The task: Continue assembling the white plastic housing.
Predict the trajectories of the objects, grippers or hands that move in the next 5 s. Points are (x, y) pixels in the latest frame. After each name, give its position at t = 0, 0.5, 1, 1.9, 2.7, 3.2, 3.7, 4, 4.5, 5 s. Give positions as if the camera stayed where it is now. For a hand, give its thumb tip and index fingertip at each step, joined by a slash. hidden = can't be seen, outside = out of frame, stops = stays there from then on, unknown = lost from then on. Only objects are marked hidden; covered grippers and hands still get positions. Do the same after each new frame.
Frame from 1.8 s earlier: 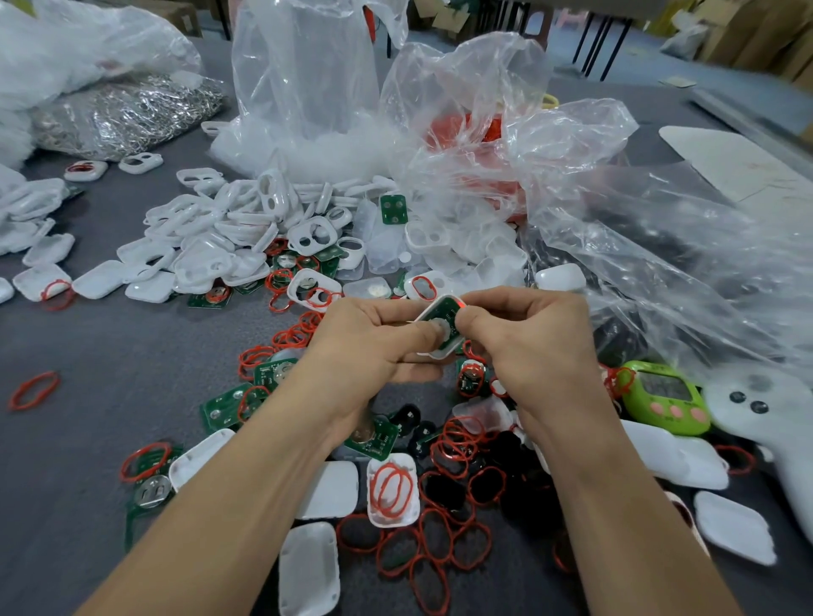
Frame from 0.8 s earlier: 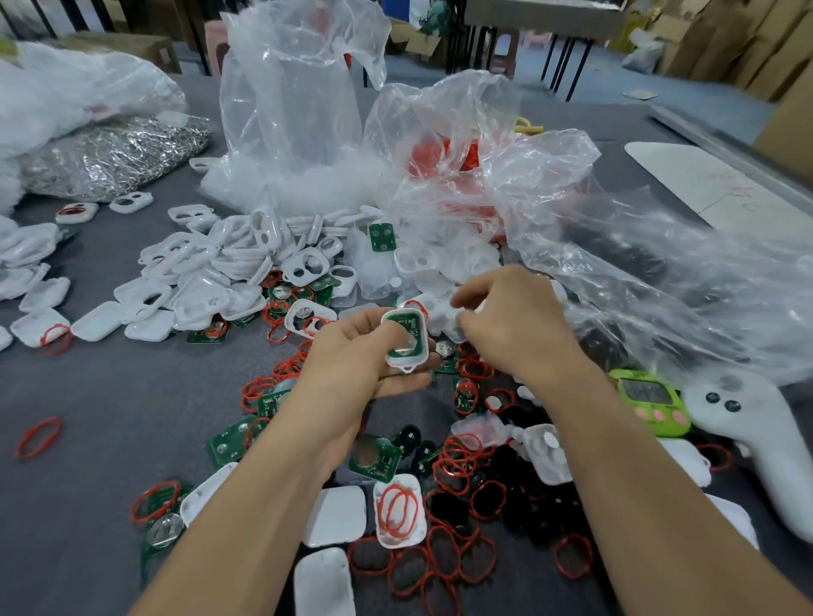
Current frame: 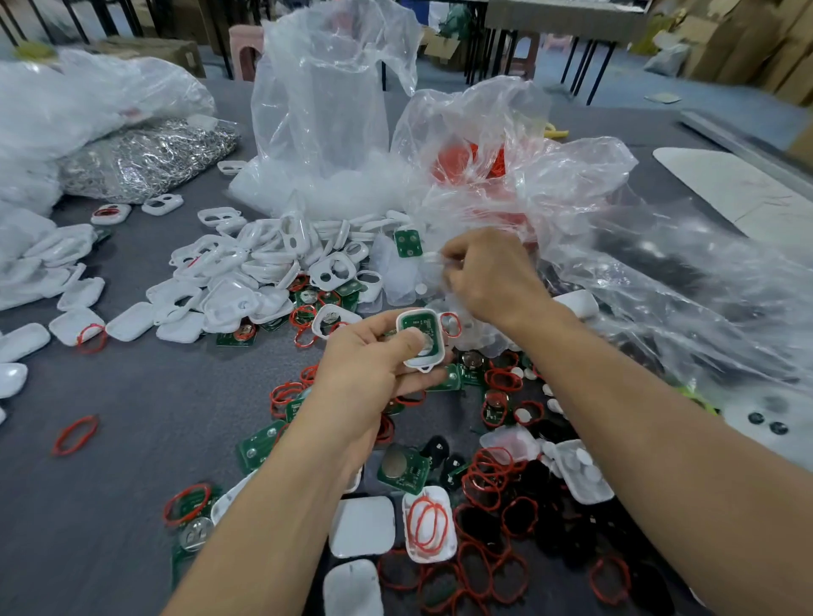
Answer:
white housing with green circuit board: (420, 338) (410, 333) (413, 335) (417, 338) (421, 343) (422, 342) (421, 342) (427, 344) (433, 349) (437, 354)
white plastic back cover: hidden hidden hidden (509, 291) (482, 338) (475, 346) (494, 339) (488, 330) (455, 358) (451, 355)
left hand: (419, 337)/(428, 319) (409, 332)/(415, 318) (412, 333)/(417, 320) (417, 337)/(425, 321) (419, 343)/(432, 323) (419, 343)/(434, 323) (418, 343)/(433, 322) (421, 344)/(444, 326) (420, 334)/(452, 327) (424, 336)/(456, 332)
right hand: (455, 270)/(446, 272) (522, 301)/(492, 290) (521, 319)/(504, 291) (496, 282)/(520, 289) (483, 336)/(484, 313) (467, 348)/(478, 333) (503, 349)/(489, 313) (495, 330)/(474, 298) (459, 347)/(461, 331) (449, 332)/(445, 320)

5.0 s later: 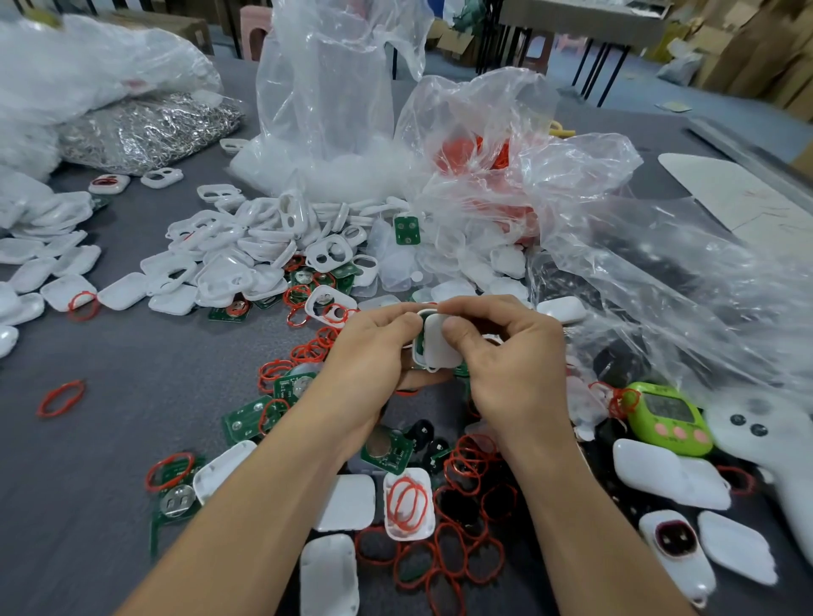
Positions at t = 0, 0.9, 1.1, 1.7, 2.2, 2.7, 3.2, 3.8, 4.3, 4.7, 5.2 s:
white housing with green circuit board: (427, 339) (437, 338) (436, 338) (441, 349) (440, 338) (432, 329) (434, 329) (432, 329) (433, 313) (448, 329) (432, 339)
left hand: (415, 322)/(448, 319) (430, 328)/(458, 314) (428, 329)/(450, 312) (437, 323)/(446, 308) (439, 316)/(448, 298) (429, 342)/(437, 297) (436, 331)/(449, 294) (437, 315)/(440, 294) (417, 309)/(432, 286) (440, 323)/(451, 298) (439, 322)/(450, 306)
right hand: (440, 317)/(436, 304) (458, 308)/(454, 309) (451, 316)/(447, 315) (440, 326)/(449, 320) (444, 313)/(445, 311) (444, 334)/(447, 324) (449, 338)/(449, 321) (446, 321)/(447, 301) (440, 318)/(422, 299) (448, 323)/(431, 317) (435, 345)/(416, 325)

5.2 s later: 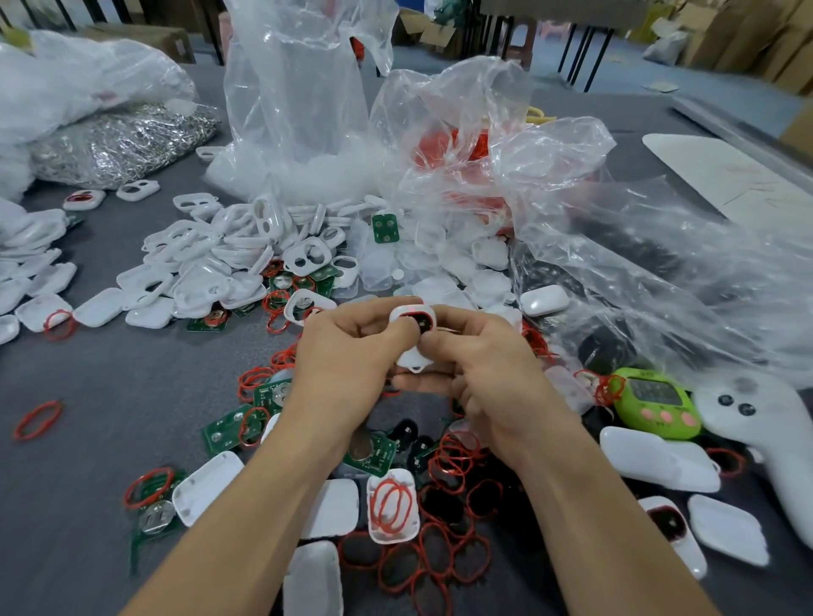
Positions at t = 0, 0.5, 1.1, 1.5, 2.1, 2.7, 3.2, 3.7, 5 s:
white housing with green circuit board: (413, 337) (419, 335) (415, 334) (409, 333) (422, 335) (675, 520) (663, 518) (651, 516) (651, 516)
white front shell with two holes: hidden hidden hidden hidden hidden hidden hidden (399, 327) (399, 296)
left hand: (417, 319)/(427, 302) (401, 333)/(437, 309) (415, 335)/(434, 305) (416, 320)/(418, 313) (381, 287)/(427, 315) (424, 325)/(433, 312) (427, 377)/(437, 307) (351, 334)/(360, 319) (388, 291)/(400, 272)
right hand: (416, 343)/(393, 323) (414, 354)/(401, 325) (416, 368)/(397, 331) (412, 359)/(394, 332) (419, 366)/(406, 336) (642, 516)/(655, 485) (583, 451)/(568, 429) (441, 349)/(411, 307) (397, 335)/(381, 333)

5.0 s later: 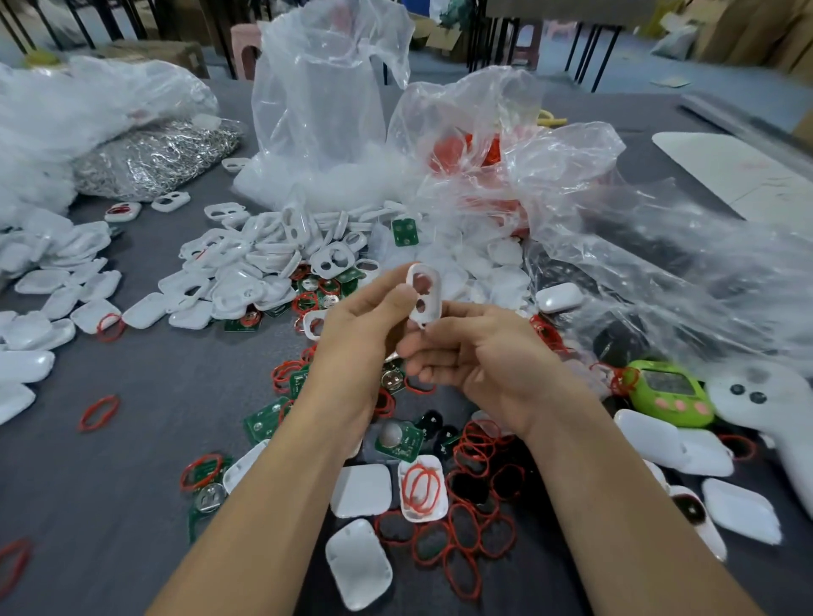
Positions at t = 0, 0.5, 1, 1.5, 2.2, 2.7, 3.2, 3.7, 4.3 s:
white front shell with two holes: (423, 295) (399, 295) (415, 302) (416, 316) (425, 316) (421, 327) (428, 352) (429, 344) (430, 330)
red oval ring: hidden hidden (441, 302) (427, 306) (431, 306) (423, 312) (436, 338) (433, 328) (431, 314)
left hand: (413, 290)/(424, 273) (388, 289)/(410, 260) (431, 326)/(422, 280) (430, 328)/(425, 288) (421, 332)/(429, 287) (419, 338)/(422, 302) (434, 354)/(442, 325) (435, 358)/(439, 318) (427, 317)/(431, 301)
right hand: (421, 332)/(407, 330) (410, 391)/(424, 376) (442, 298)/(442, 290) (428, 309)/(427, 303) (430, 313)/(430, 289) (424, 317)/(419, 293) (441, 350)/(427, 323) (437, 350)/(441, 327) (426, 312)/(428, 313)

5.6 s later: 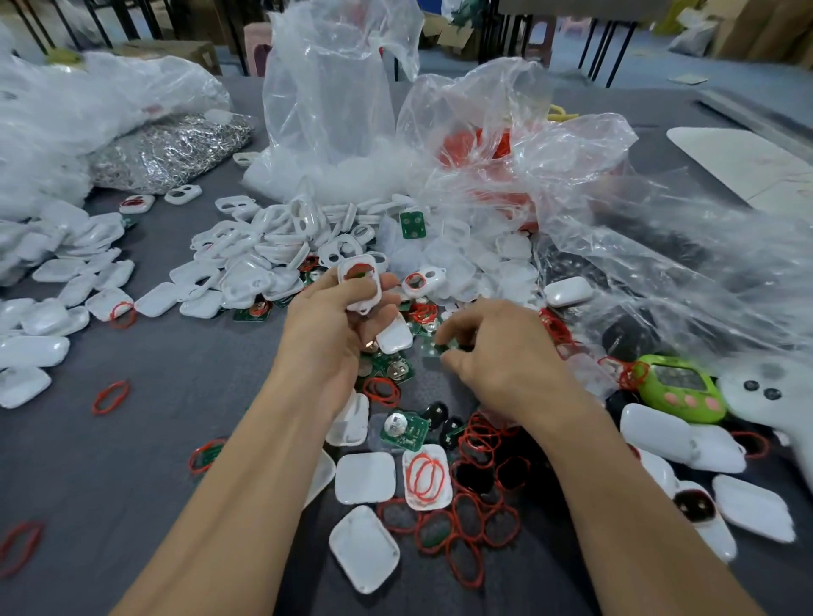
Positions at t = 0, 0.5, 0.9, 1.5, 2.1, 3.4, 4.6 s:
white front shell with two holes: (360, 283) (356, 299) (374, 323) (397, 317) (430, 324) (438, 313) (438, 318)
red oval ring: (358, 271) (370, 282) (379, 292) (393, 306) (429, 310) hidden hidden
black oval lens: (436, 414) (436, 414) (445, 378) (459, 323) (434, 310) hidden (443, 307)
left hand: (372, 287)/(379, 273) (371, 307)/(383, 278) (392, 312)/(399, 291) (388, 289)/(419, 290) (408, 272)/(467, 291) (452, 331)/(461, 296) (434, 342)/(469, 297)
right hand: (439, 354)/(434, 348) (450, 323)/(441, 319) (434, 400)/(424, 392) (458, 332)/(453, 317) (438, 318)/(430, 302) (446, 310)/(439, 297) (451, 310)/(434, 293)

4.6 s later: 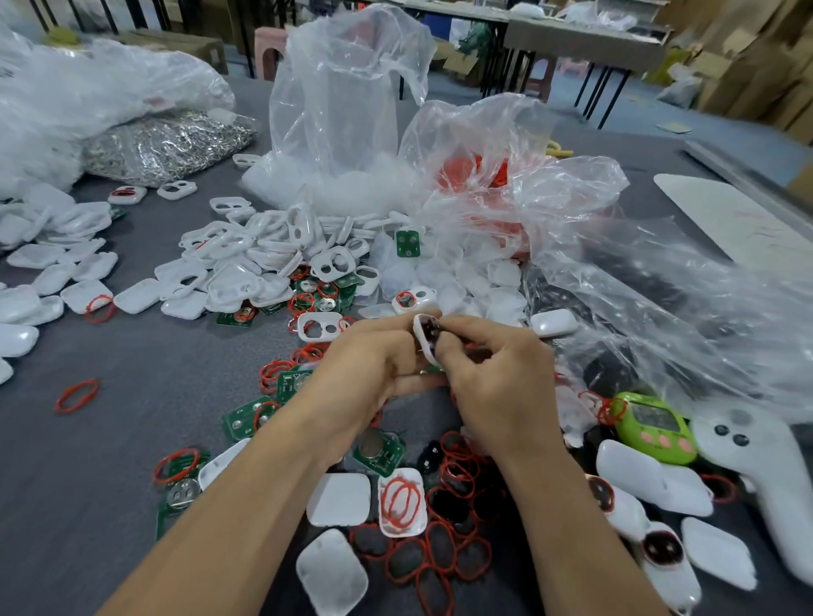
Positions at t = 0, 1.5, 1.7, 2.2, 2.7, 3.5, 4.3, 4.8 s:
white front shell with two holes: (426, 340) (430, 353) (427, 354) (399, 340) (374, 336) (403, 360) (406, 355) (406, 353)
red oval ring: hidden hidden hidden (404, 325) hidden hidden (408, 343) (407, 341)
black oval lens: (431, 329) (429, 336) (427, 339) hidden hidden hidden (408, 343) (407, 341)
small white button: hidden hidden hidden hidden hidden hidden (453, 337) (440, 357)
left hand: (420, 364)/(458, 322) (422, 350)/(458, 325) (418, 352)/(452, 326) (404, 324)/(415, 321) (393, 328)/(399, 314) (420, 356)/(429, 338) (417, 335)/(428, 326) (417, 317)/(430, 325)
right hand: (440, 333)/(423, 315) (430, 323)/(446, 326) (441, 334)/(441, 323) (516, 312)/(502, 306) (486, 366)/(463, 368) (556, 403)/(535, 405) (452, 346)/(449, 346) (437, 356)/(429, 349)

